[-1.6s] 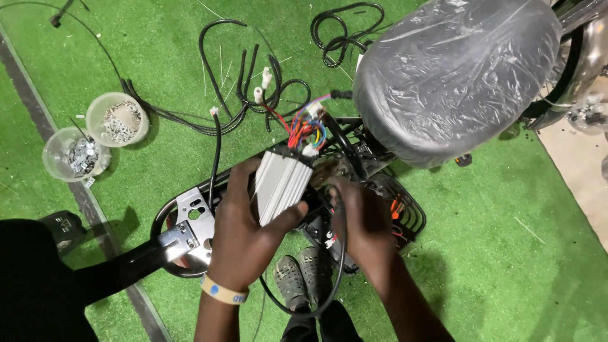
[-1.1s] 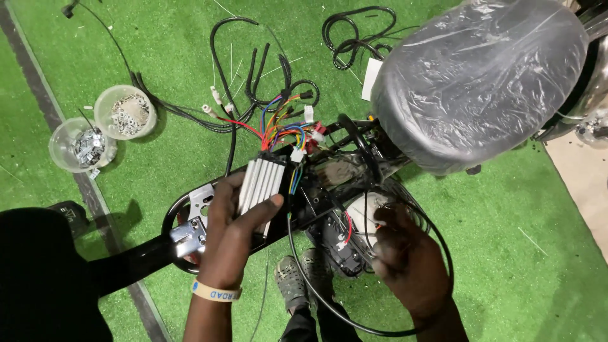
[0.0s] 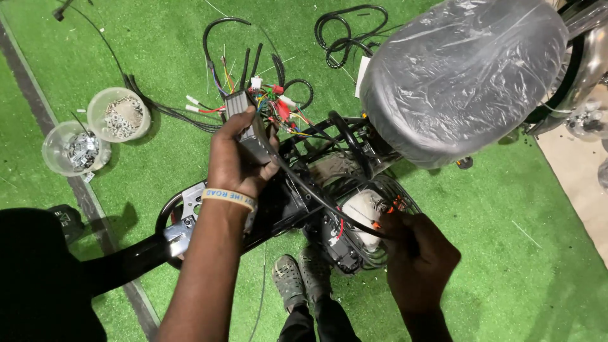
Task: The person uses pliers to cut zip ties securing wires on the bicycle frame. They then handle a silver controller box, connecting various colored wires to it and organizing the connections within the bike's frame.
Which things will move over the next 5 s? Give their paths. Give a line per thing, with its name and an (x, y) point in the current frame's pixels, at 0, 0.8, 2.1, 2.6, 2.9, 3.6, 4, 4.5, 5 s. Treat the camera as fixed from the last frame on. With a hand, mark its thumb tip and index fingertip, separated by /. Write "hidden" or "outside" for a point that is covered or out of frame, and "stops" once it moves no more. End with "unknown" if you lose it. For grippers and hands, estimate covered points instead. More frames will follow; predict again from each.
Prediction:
silver controller box with colored wires: (249, 128) (249, 173) (314, 148) (300, 161) (254, 180) (285, 185) (325, 169) (333, 158) (333, 154)
long black cable: (328, 206) (257, 232) (335, 125) (325, 122) (350, 201) (343, 204) stops
left hand: (253, 114)/(257, 115) (250, 161)/(272, 168) (327, 148)/(309, 154) (320, 167)/(293, 156) (270, 208)/(233, 165) (265, 216)/(275, 163) (323, 199)/(312, 149) (341, 178)/(326, 141) (297, 184)/(276, 168)
right hand: (386, 222)/(382, 222) (333, 186)/(339, 203) (336, 179)/(334, 166) (348, 167)/(356, 171) (352, 135)/(355, 140) (404, 193)/(402, 174) (361, 147)/(352, 130) (365, 125)/(366, 129) (350, 146)/(355, 151)

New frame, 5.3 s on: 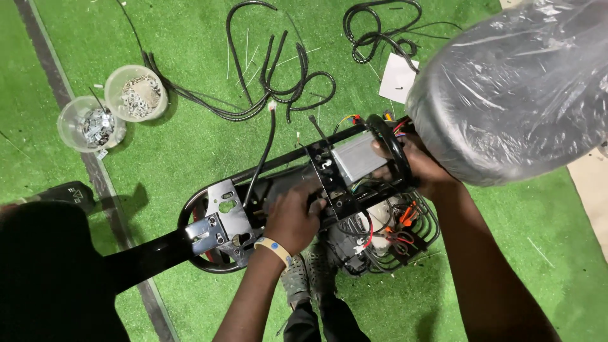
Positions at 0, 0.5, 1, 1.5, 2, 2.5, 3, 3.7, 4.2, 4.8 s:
silver controller box with colored wires: (359, 156) (355, 161) (352, 158) (334, 163) (304, 185) (301, 186) (297, 189) (294, 181) (298, 183) (299, 198)
left hand: (320, 201)/(322, 187) (319, 189)/(307, 173) (325, 203)/(327, 209) (324, 209)/(330, 214) (304, 183)/(278, 176) (292, 190)/(272, 179) (300, 185)/(285, 183) (284, 175)/(279, 174) (289, 179)/(275, 179) (291, 199)/(271, 192)
right hand: (374, 143)/(385, 145) (358, 149)/(371, 154) (363, 145)/(369, 155) (348, 163)/(367, 173) (346, 166)/(351, 174) (384, 137)/(389, 138) (341, 243)/(341, 230) (369, 206)/(361, 187) (355, 192)/(347, 176) (355, 188)/(347, 178)

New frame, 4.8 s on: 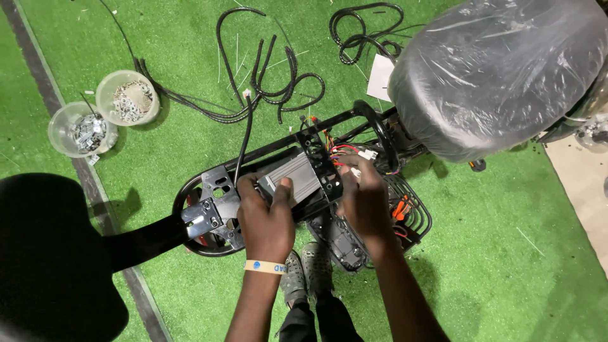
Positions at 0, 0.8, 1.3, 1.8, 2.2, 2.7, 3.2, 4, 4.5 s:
silver controller box with colored wires: (293, 180) (255, 204) (272, 194) (276, 191) (274, 190) (282, 186) (283, 187) (286, 179) (288, 177)
long black cable: (344, 221) (344, 221) (344, 221) (344, 221) (344, 221) (344, 221) (344, 221) (350, 198) (352, 186)
left hand: (285, 180)/(265, 175) (232, 205)/(219, 208) (258, 224)/(249, 176) (299, 197)/(294, 158) (295, 200)/(294, 164) (296, 191)/(293, 158) (306, 191)/(295, 155) (310, 183)/(294, 161) (312, 181)/(291, 165)
right hand: (346, 171)/(338, 163) (359, 211)/(375, 189) (341, 186)/(340, 175) (380, 195)/(381, 191) (345, 205)/(350, 194) (347, 208)/(347, 198) (327, 216)/(332, 210) (364, 192)/(362, 191) (331, 169)/(327, 162)

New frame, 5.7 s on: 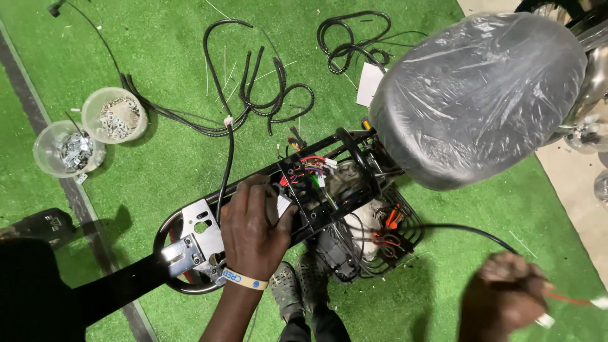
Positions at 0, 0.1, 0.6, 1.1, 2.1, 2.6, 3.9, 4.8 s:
silver controller box with colored wires: (271, 209) (272, 208) (280, 207) (276, 209) (252, 217) (211, 281) (150, 316) (150, 316)
long black cable: (447, 226) (472, 245) (340, 244) hidden hidden hidden hidden hidden
left hand: (292, 213)/(270, 193) (293, 213)/(271, 193) (299, 208)/(279, 197) (299, 209)/(280, 193) (289, 209)/(292, 187) (249, 279)/(231, 244) (208, 230)/(213, 212) (241, 227)/(242, 231)
right hand: (540, 277)/(539, 275) outside/(599, 297) (351, 216)/(343, 209) (328, 211)/(330, 193) (327, 199)/(328, 194) (338, 227)/(346, 221) (290, 235)/(291, 232) (281, 219)/(285, 209)

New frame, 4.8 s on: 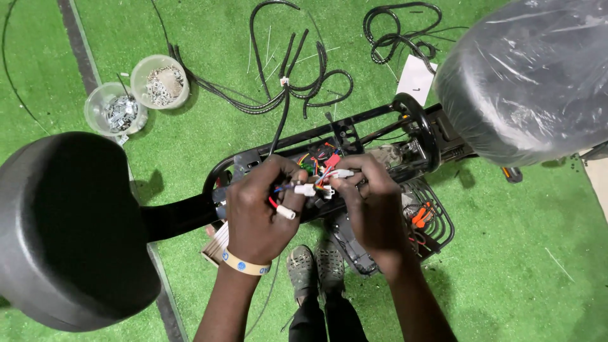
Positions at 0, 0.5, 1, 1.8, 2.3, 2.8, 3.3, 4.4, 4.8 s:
black cable with white connector: (282, 122) (282, 122) (282, 122) (282, 122) (284, 108) (310, 98) (319, 102) (334, 131) (311, 150)
left hand: (304, 171)/(302, 177) (276, 178)/(293, 173) (295, 190)/(308, 186) (312, 188)/(295, 203) (304, 131)/(283, 111) (302, 117)/(307, 96) (305, 117)/(317, 108) (320, 137)/(336, 123) (317, 151)/(319, 151)
right hand: (334, 178)/(338, 169) (315, 203)/(334, 182) (340, 187)/(340, 178) (321, 177)/(325, 162) (325, 184)/(324, 155) (338, 164)/(329, 150) (322, 172)/(328, 153) (352, 127)/(334, 141) (355, 142)/(332, 139)

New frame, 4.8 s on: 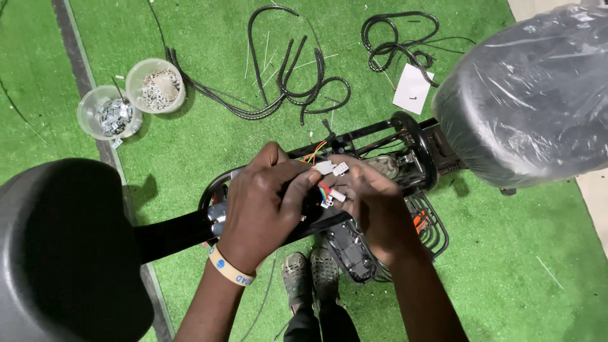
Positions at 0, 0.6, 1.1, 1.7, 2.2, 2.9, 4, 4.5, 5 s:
black cable with white connector: (309, 170) (303, 170) (308, 173) (318, 173) (319, 172) (318, 172) (316, 178) (323, 174) (327, 172)
left hand: (315, 175)/(316, 173) (303, 169)/(315, 168) (303, 177)/(304, 176) (312, 174)/(305, 179) (320, 174)/(305, 179) (318, 175)/(304, 181) (318, 177)/(304, 185) (318, 176)/(309, 185) (323, 172)/(314, 181)
right hand: (353, 164)/(330, 158) (336, 176)/(329, 161) (327, 183)/(320, 170) (336, 179)/(323, 166) (332, 181)/(320, 167) (331, 181)/(320, 171) (332, 191)/(319, 177) (335, 182)/(320, 173) (337, 181)/(322, 165)

